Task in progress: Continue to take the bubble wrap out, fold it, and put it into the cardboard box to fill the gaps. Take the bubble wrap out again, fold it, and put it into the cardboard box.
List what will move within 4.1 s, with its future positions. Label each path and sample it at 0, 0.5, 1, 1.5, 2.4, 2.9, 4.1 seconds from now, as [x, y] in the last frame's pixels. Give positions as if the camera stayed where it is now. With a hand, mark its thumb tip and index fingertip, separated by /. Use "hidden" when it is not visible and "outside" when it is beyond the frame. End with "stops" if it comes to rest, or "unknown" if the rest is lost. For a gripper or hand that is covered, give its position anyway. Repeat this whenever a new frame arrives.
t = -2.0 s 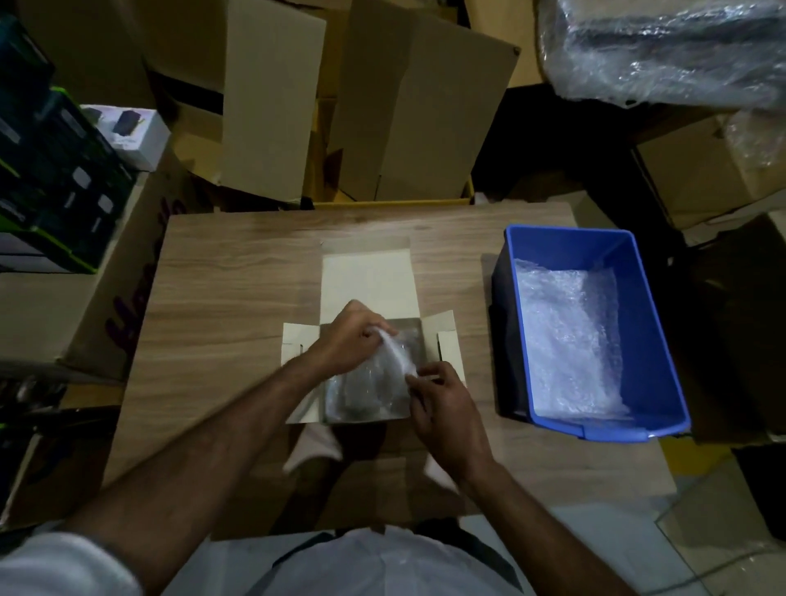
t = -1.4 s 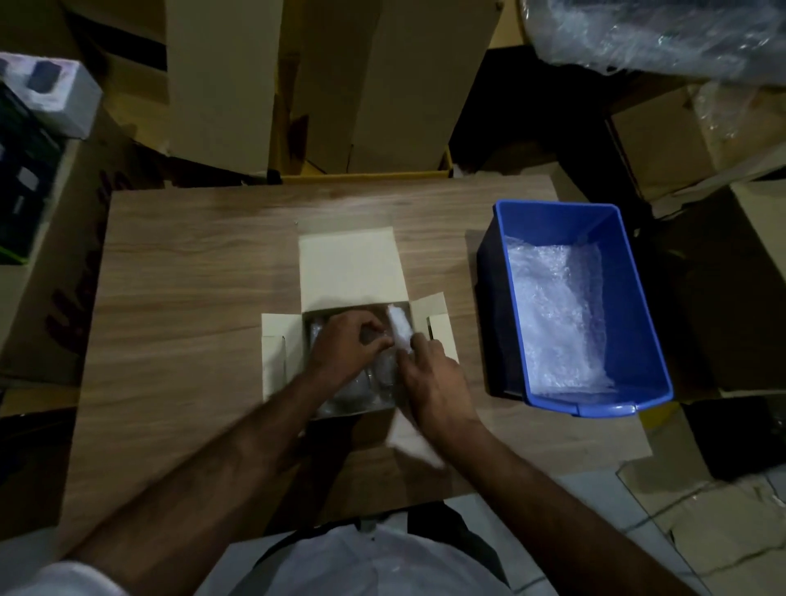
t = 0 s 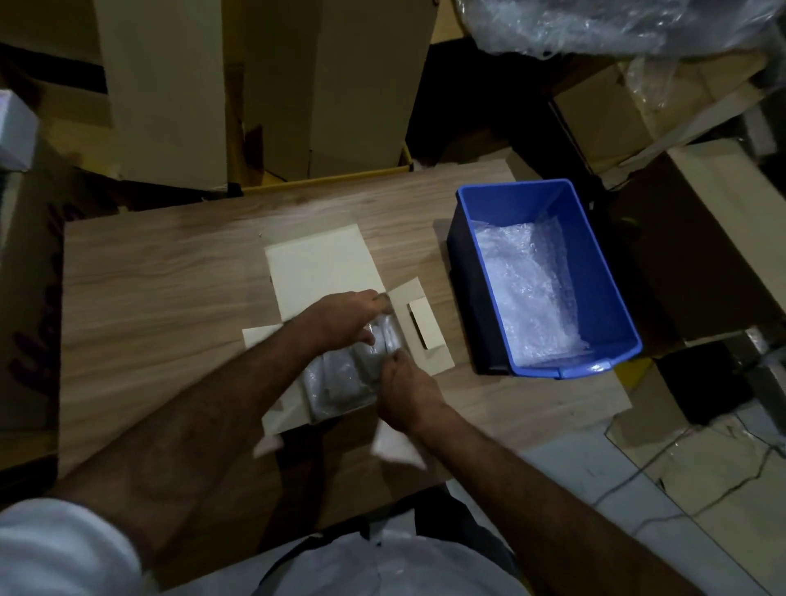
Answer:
bubble wrap sheet: [528, 292] [528, 292] [528, 292] [515, 285] [569, 295] [500, 296] [366, 379]
left hand: [369, 341]/[386, 306] [374, 337]/[382, 310] [491, 304]/[485, 278] [505, 299]/[491, 261] [545, 299]/[545, 246] [497, 287]/[513, 239] [276, 349]/[296, 360]
right hand: [376, 387]/[384, 353] [392, 374]/[388, 353] [524, 322]/[529, 283] [524, 332]/[510, 303] [608, 270]/[600, 244] [516, 327]/[501, 271] [434, 332]/[415, 300]

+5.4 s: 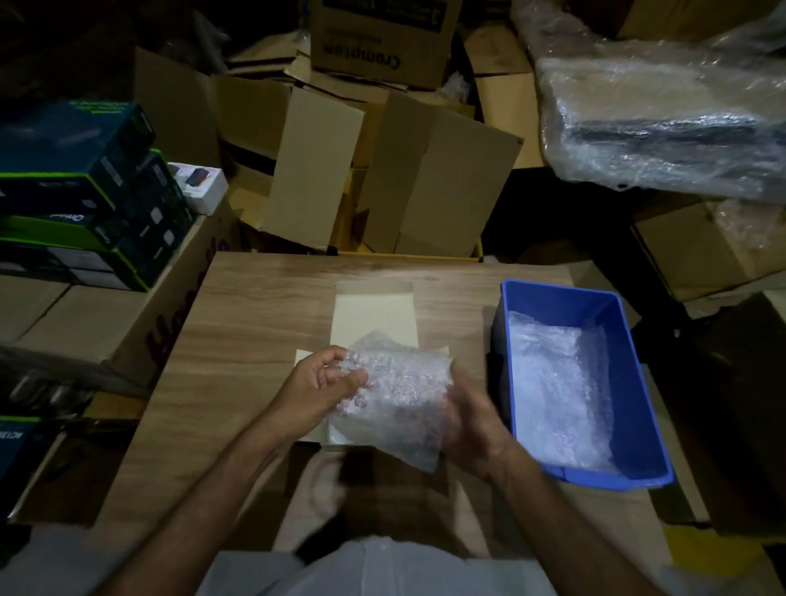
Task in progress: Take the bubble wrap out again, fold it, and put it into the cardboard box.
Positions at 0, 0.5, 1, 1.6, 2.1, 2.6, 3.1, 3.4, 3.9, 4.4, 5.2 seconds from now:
bubble wrap sheet: [393, 399] [374, 406] [375, 411] [367, 415] [375, 390] [373, 395] [365, 398] [368, 400] [378, 398] stops
left hand: [363, 376]/[361, 364] [359, 413]/[358, 386] [347, 402]/[360, 382] [352, 402]/[363, 388] [366, 373]/[373, 367] [368, 406]/[365, 379] [361, 412]/[367, 375] [362, 411]/[378, 376] [375, 412]/[380, 379] [362, 425]/[369, 373] [374, 420]/[376, 373]
right hand: [442, 356]/[399, 369] [391, 413]/[391, 386] [406, 402]/[392, 396] [392, 412]/[387, 403] [380, 408]/[382, 397] [379, 419]/[377, 393] [371, 422]/[377, 380] [378, 413]/[378, 390] [383, 421]/[386, 403] [392, 427]/[394, 395] [388, 428]/[396, 398]

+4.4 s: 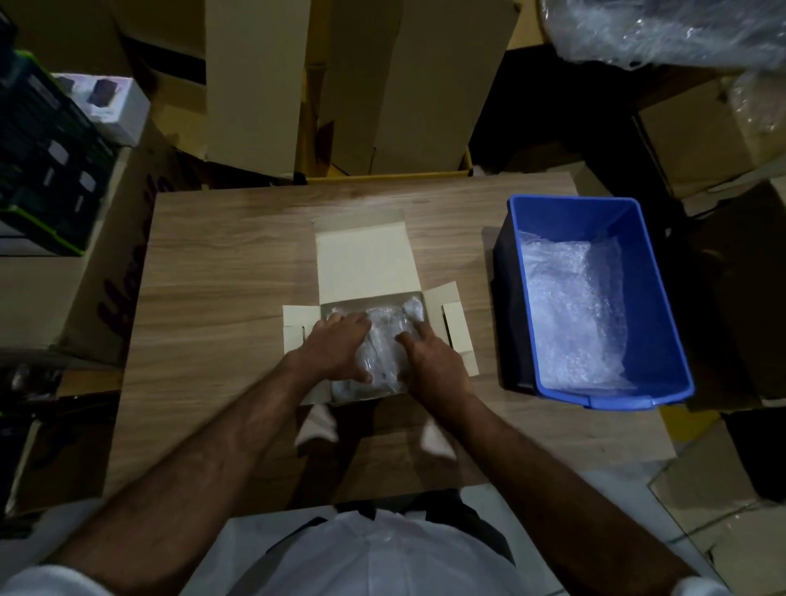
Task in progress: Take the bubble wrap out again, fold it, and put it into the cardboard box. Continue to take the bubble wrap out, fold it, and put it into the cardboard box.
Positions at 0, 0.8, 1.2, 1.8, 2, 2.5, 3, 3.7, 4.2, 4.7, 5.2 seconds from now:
bubble wrap sheet: [384, 349] [388, 347] [400, 344] [400, 344] [400, 344] [400, 344] [400, 344] hidden hidden hidden hidden
bubble wrap sheet: [575, 313] [575, 313] [575, 313] [575, 313] [559, 304] [568, 307] [611, 320] [434, 351] [369, 372] [376, 368] [389, 358]
left hand: [371, 378]/[370, 320] [383, 371]/[376, 318] [395, 357]/[389, 319] [571, 329]/[549, 288] [556, 328]/[537, 292] [541, 325]/[550, 278] [605, 288]/[597, 242] [384, 327]/[420, 303] [295, 301]/[323, 323] [296, 360]/[293, 317] [305, 361]/[287, 373]
right hand: [403, 374]/[400, 340] [398, 377]/[403, 344] [429, 350]/[425, 307] [577, 353]/[591, 304] [575, 375]/[566, 317] [579, 323]/[566, 307] [649, 286]/[637, 257] [499, 292]/[480, 292] [415, 349]/[409, 321] [445, 331]/[443, 306] [461, 333]/[466, 335]

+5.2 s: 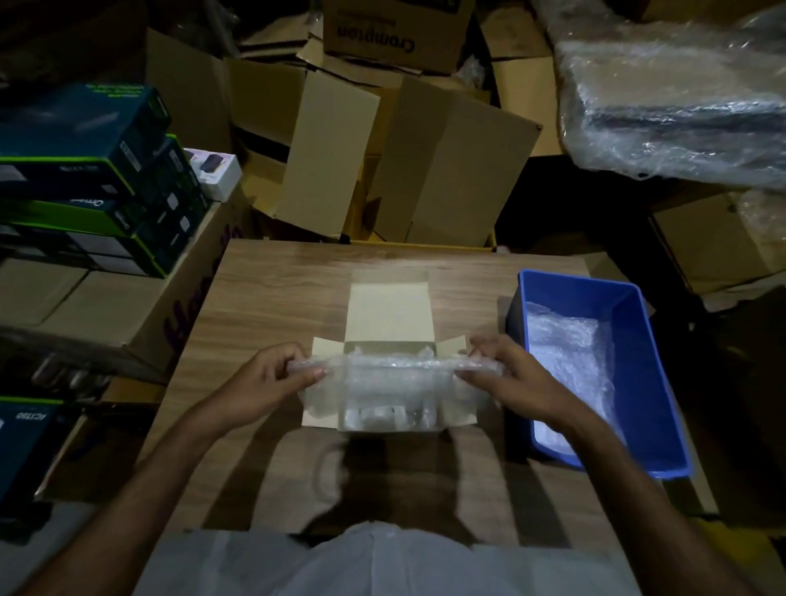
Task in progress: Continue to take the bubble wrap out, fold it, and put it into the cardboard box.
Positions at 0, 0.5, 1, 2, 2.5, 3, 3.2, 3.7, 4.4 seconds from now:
bubble wrap sheet: [395, 385] [421, 376] [406, 390] [404, 402] [396, 398] [393, 385] [396, 379] [389, 383] [388, 389]
left hand: [326, 373]/[310, 384] [383, 358]/[385, 362] [376, 392]/[355, 331] [381, 411]/[382, 374] [372, 396]/[372, 386] [370, 384]/[381, 369] [372, 374]/[391, 358] [380, 364]/[392, 356] [381, 394]/[393, 362]
right hand: [459, 371]/[464, 375] [499, 314]/[428, 337] [429, 386]/[462, 321] [428, 411]/[445, 351] [415, 404]/[420, 399] [410, 408]/[408, 391] [408, 401]/[411, 387] [393, 401]/[391, 399] [384, 411]/[388, 404]

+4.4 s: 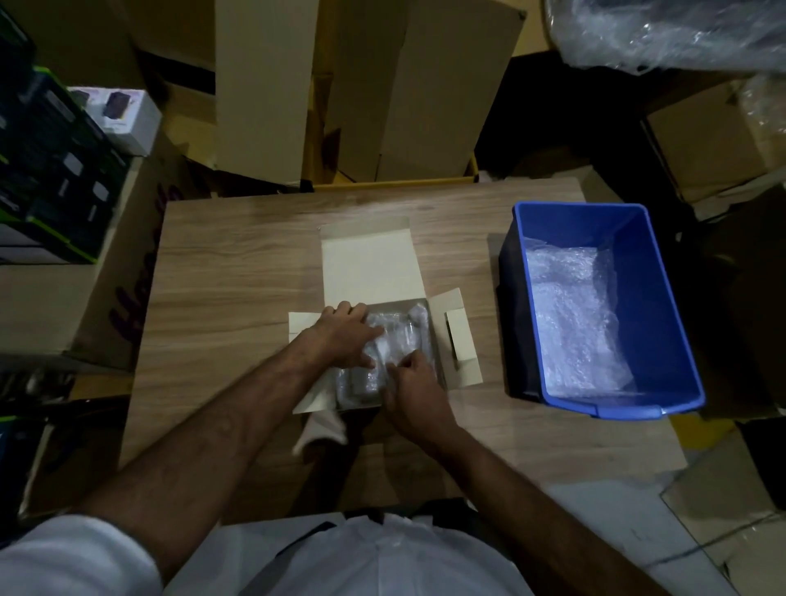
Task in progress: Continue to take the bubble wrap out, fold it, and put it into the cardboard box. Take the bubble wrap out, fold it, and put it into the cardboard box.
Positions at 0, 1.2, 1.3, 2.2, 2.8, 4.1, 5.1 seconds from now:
bubble wrap sheet: [382, 356] hidden hidden [404, 355] [404, 355] [404, 355] hidden
bubble wrap sheet: [575, 320] [575, 320] [575, 320] [556, 312] [565, 316] [574, 319] [506, 300]
left hand: [375, 364]/[383, 326] [466, 348]/[458, 317] [497, 346]/[489, 312] [538, 335]/[548, 293] [539, 336]/[550, 291] [544, 339]/[555, 288] [472, 275]/[475, 282]
right hand: [381, 383]/[384, 373] [507, 341]/[521, 296] [540, 338]/[554, 295] [564, 358]/[555, 356] [581, 371]/[569, 366] [601, 340]/[584, 329] [583, 291]/[570, 297]

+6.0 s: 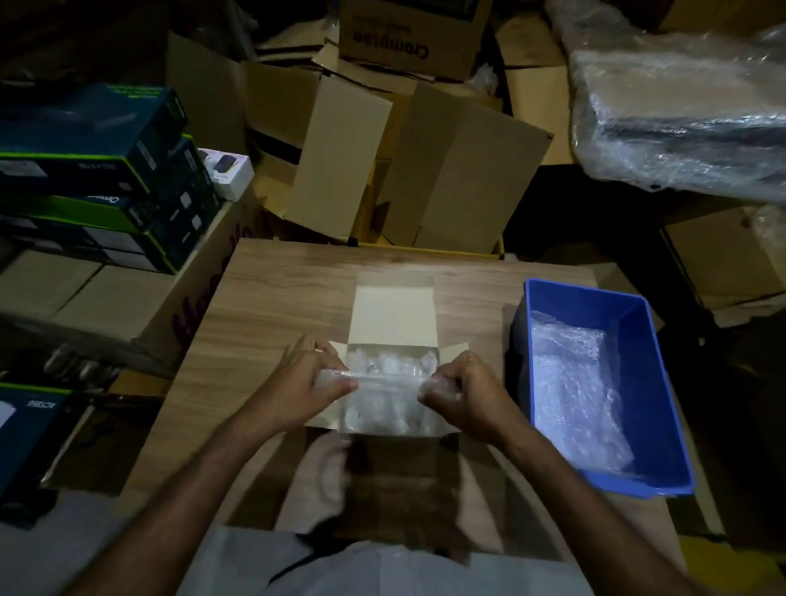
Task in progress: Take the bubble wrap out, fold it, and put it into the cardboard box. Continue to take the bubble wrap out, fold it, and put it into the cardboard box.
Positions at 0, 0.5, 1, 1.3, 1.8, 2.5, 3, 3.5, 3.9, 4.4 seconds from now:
bubble wrap sheet: [387, 391] [367, 395] [354, 405] [364, 393] [394, 352] [394, 357] [393, 359] [407, 359] stops
bubble wrap sheet: [577, 393] [577, 393] [577, 393] [577, 393] [577, 393] [577, 393] [577, 393] [577, 393] [577, 393] [558, 387]
left hand: [355, 383]/[351, 388] [320, 384]/[338, 369] [315, 401]/[322, 373] [329, 388]/[336, 383] [359, 354]/[365, 355] [384, 405]/[380, 345] [387, 409]/[381, 353] [421, 404]/[413, 359] [540, 402]/[529, 359] [541, 394]/[550, 361]
right hand: [420, 393]/[427, 400] [407, 386]/[396, 371] [385, 397]/[393, 373] [405, 381]/[392, 384] [421, 356]/[418, 351] [402, 416]/[413, 359] [405, 411]/[406, 353] [478, 388]/[482, 341] [555, 398]/[574, 362] [581, 445]/[564, 412]

